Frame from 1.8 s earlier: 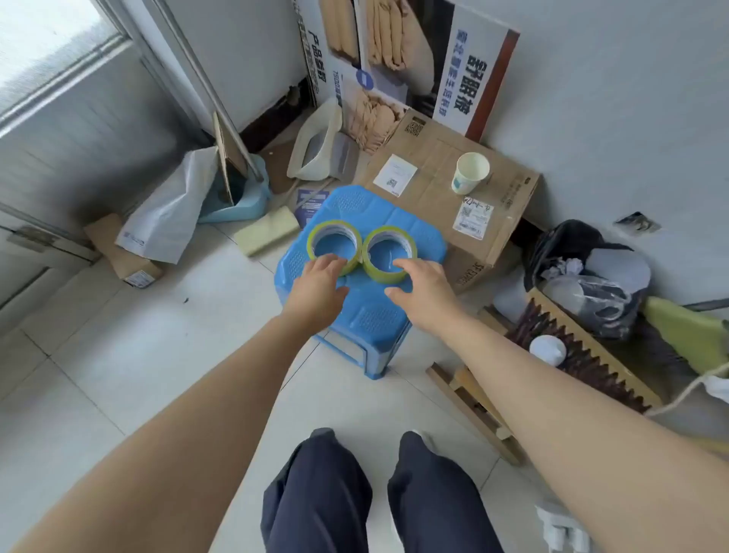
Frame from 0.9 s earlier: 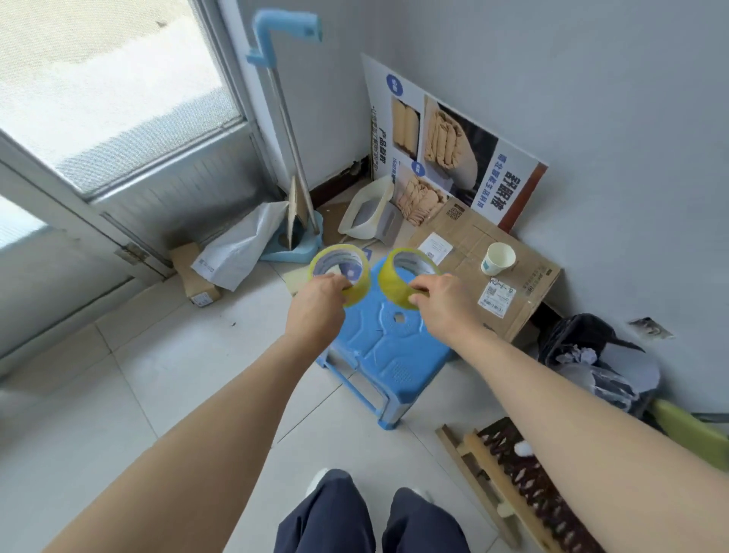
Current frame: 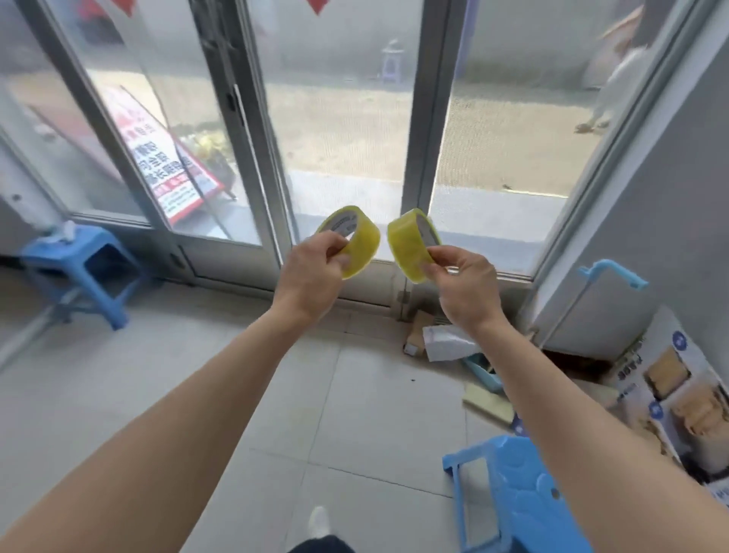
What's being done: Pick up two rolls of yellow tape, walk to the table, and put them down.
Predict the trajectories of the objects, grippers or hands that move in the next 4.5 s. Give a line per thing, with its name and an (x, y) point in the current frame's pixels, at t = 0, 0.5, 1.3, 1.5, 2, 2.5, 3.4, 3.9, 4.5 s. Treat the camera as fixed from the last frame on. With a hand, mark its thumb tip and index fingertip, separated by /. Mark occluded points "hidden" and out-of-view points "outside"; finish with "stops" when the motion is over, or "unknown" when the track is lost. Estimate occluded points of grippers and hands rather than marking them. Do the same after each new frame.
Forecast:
yellow tape roll: (349, 241) (81, 259) outside outside outside outside outside outside outside
yellow tape roll: (413, 244) (184, 226) outside outside outside outside outside outside outside
left hand: (347, 255)/(356, 247) (77, 273)/(84, 261) outside outside outside outside outside outside outside
right hand: (422, 262)/(416, 252) (193, 239)/(185, 233) outside outside outside outside outside outside outside

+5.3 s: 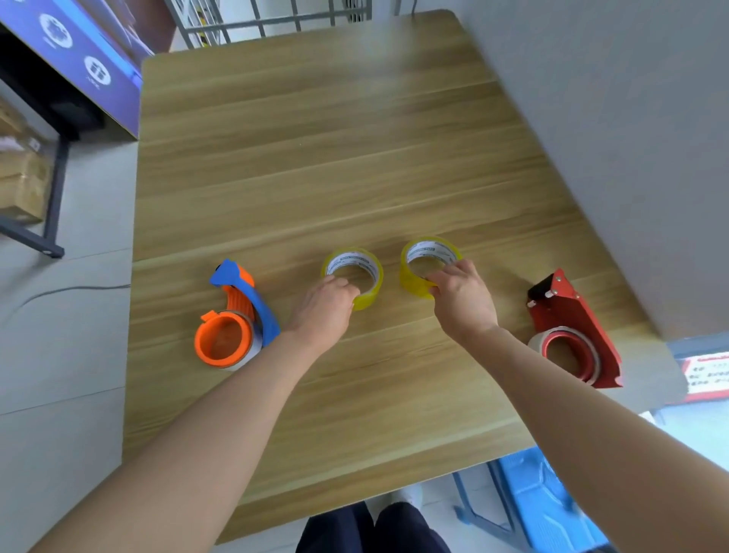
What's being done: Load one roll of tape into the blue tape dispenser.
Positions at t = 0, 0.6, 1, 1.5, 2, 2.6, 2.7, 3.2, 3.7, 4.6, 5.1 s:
blue and orange tape dispenser: (236, 316) (236, 316) (236, 316) (236, 316) (236, 316) (232, 307) (225, 287) (203, 179) (180, 174) (190, 169) (211, 179)
empty white tape core with green print: (233, 349) (233, 349) (233, 349) (233, 349) (233, 349) (242, 341) (234, 325) (185, 237) (135, 218) (136, 195) (123, 218)
left hand: (343, 300)/(351, 300) (350, 285)/(357, 257) (286, 258)/(292, 239) (172, 336)/(181, 317) (225, 349)/(221, 349) (228, 352)/(220, 367) (220, 337)/(216, 349) (165, 279)/(164, 281) (151, 254)/(95, 226) (102, 232)/(113, 245) (97, 234)/(76, 266)
right hand: (440, 285)/(425, 272) (432, 271)/(424, 265) (381, 237)/(376, 221) (297, 314)/(295, 297) (267, 325)/(272, 314) (279, 311)/(280, 304) (272, 295)/(276, 291) (160, 218)/(190, 194) (121, 218)/(146, 198) (114, 231)/(113, 204) (146, 233)/(183, 204)

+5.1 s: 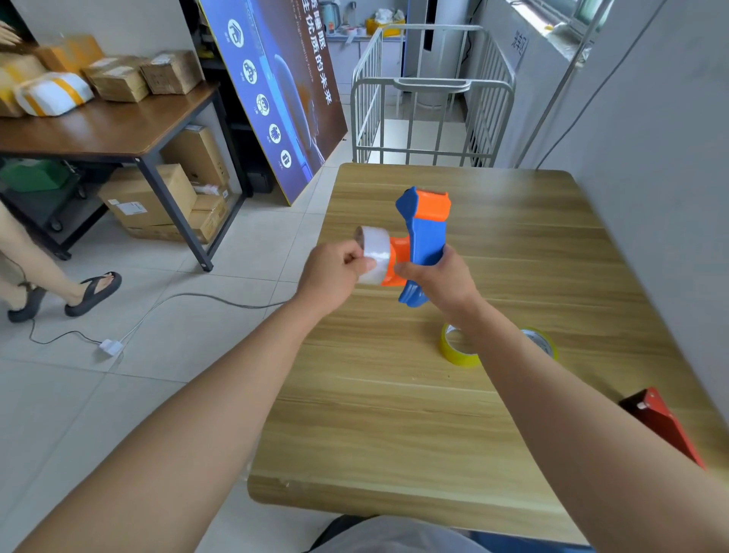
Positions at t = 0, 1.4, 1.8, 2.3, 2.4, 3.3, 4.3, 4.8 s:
yellow tape roll: (461, 344) (461, 344) (461, 344) (465, 339) (464, 340) (454, 253) (368, 255) (353, 266)
blue and orange tape dispenser: (417, 246) (493, 318) (531, 321) (573, 340) (573, 343) (543, 261) (416, 230) (392, 244)
empty white tape core with green print: (374, 254) (388, 365) (378, 362) stops
left hand: (372, 259)/(361, 271) (387, 360)/(395, 352) (448, 344)/(451, 341) (479, 364)/(470, 355) (475, 364)/(469, 357) (464, 263)/(452, 253) (369, 215)/(364, 225) (348, 223)/(346, 238)
right hand: (394, 265)/(412, 255) (478, 325)/(484, 324) (515, 328)/(521, 327) (561, 346)/(565, 348) (562, 348)/(565, 350) (530, 270)/(544, 267) (398, 251)/(416, 239) (373, 266)/(392, 255)

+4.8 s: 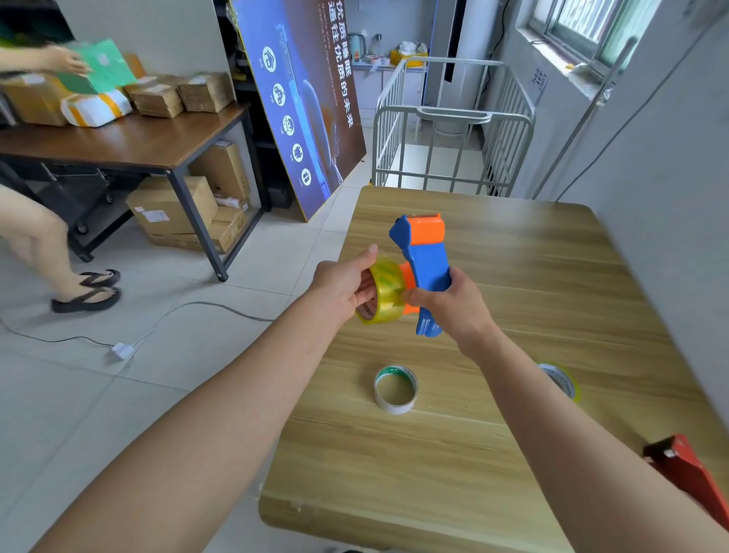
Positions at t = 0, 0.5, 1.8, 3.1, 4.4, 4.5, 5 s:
yellow tape roll: (382, 291) (383, 281) (391, 323) (391, 338) (396, 360) (398, 362) (401, 382)
blue and orange tape dispenser: (420, 271) (424, 279) (421, 311) (415, 323) (411, 334) (413, 336) (412, 349)
left hand: (381, 249)/(376, 263) (411, 303)/(391, 297) (398, 317)/(402, 279) (397, 309)/(404, 311) (378, 317)/(386, 322) (374, 321)/(387, 324) (387, 336)/(393, 330)
right hand: (403, 293)/(422, 282) (404, 307)/(408, 290) (412, 349)/(410, 309) (405, 365)/(406, 320) (403, 376)/(402, 327) (407, 377)/(403, 329) (408, 386)/(399, 338)

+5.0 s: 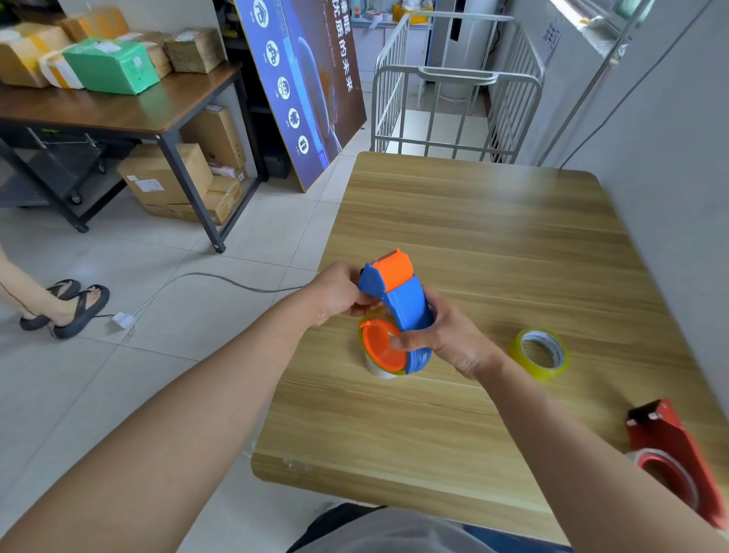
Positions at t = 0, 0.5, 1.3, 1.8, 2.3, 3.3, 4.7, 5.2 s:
yellow tape roll: (387, 344) (399, 374) (411, 396) (422, 398) (440, 399) (476, 403) (465, 360) (452, 344)
blue and orange tape dispenser: (399, 311) (399, 337) (406, 361) (415, 364) (417, 365) (469, 371) (455, 315) (446, 295)
left hand: (375, 300)/(380, 293) (346, 311)/(369, 304) (368, 306)/(366, 311) (360, 300)/(363, 304) (359, 297)/(359, 305) (363, 277)/(365, 284) (431, 326)/(451, 301) (411, 332)/(437, 286)
right hand: (393, 347)/(387, 301) (405, 356)/(383, 344) (401, 395)/(409, 396) (410, 396)/(416, 394) (412, 400)/(411, 391) (465, 406)/(471, 411) (451, 338)/(433, 325) (435, 328)/(433, 302)

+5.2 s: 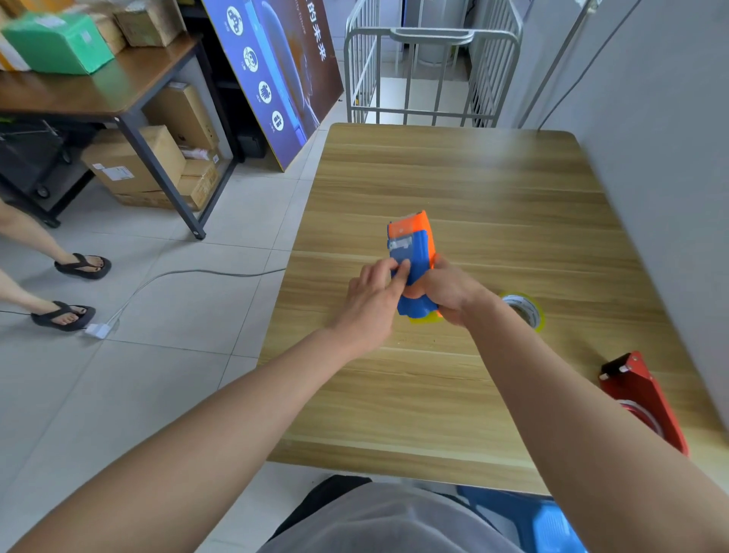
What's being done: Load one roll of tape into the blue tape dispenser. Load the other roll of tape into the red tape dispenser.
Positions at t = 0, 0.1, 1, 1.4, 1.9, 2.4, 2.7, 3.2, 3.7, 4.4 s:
yellow tape roll: (424, 312) (423, 304) (407, 255) (391, 261) (390, 261) (386, 270) stops
blue and orange tape dispenser: (413, 263) (412, 256) (378, 246) (366, 258) (364, 260) (369, 262) stops
red tape dispenser: (642, 400) (642, 400) (642, 400) (642, 400) (642, 400) (642, 400) (642, 400) (642, 400) (642, 400) (619, 384)
left hand: (380, 303)/(404, 255) (377, 290)/(399, 250) (357, 269)/(363, 251) (349, 285)/(356, 268) (349, 288)/(350, 270) (355, 252)/(367, 244) (435, 264)/(451, 261) (588, 339)/(604, 342) (621, 405)/(619, 399) (601, 399)/(600, 388)
right hand: (404, 298)/(404, 272) (401, 291)/(409, 262) (385, 273)/(387, 228) (374, 279)/(368, 238) (376, 281)/(367, 241) (384, 237)/(395, 220) (467, 247)/(478, 235) (655, 367)/(658, 359) (670, 428)/(695, 428) (650, 411)/(642, 397)

